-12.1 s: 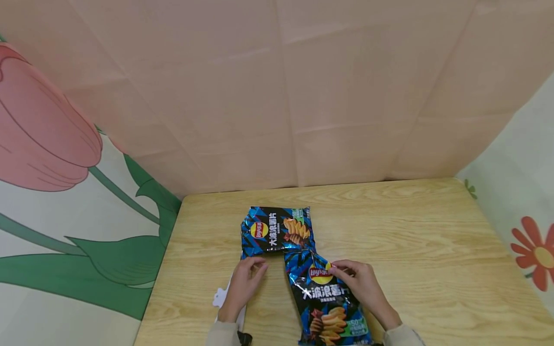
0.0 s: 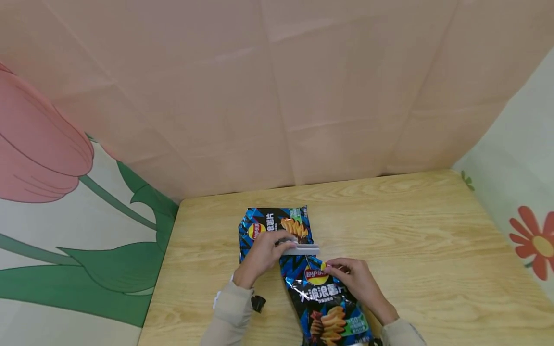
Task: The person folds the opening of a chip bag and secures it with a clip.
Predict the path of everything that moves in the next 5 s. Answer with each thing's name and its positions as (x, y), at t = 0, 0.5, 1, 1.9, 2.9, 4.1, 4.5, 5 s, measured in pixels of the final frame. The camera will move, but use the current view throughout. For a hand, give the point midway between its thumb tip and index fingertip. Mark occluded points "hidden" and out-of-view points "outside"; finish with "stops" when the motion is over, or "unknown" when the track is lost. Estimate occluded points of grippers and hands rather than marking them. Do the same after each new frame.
white plastic bag clip: (293, 248) (296, 252) (299, 256) (301, 256) (301, 255) (302, 255) (303, 255) (307, 259)
left hand: (308, 244) (312, 246) (315, 250) (317, 251) (313, 248) (313, 246) (315, 248) (321, 251)
right hand: (335, 268) (334, 268) (333, 269) (339, 272) (350, 281) stops

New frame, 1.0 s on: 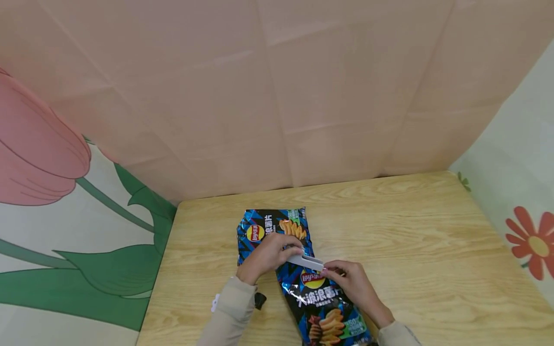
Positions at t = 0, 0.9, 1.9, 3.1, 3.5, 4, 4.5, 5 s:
white plastic bag clip: (298, 258) (300, 257) (300, 256) (300, 256) (302, 257) (306, 261) (313, 265) (318, 268)
left hand: (314, 251) (315, 252) (312, 249) (311, 247) (313, 249) (319, 253) (328, 258) (333, 261)
right hand: (331, 271) (338, 273) (348, 282) (350, 281) (349, 281) (346, 280) stops

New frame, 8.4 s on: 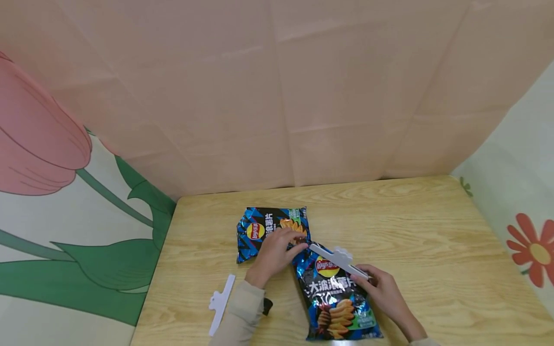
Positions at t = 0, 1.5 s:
blue Lay's chip bag: (334, 293) (354, 274)
white plastic bag clip: (340, 260) (362, 244)
left hand: (316, 241) (289, 244)
right hand: (362, 271) (383, 257)

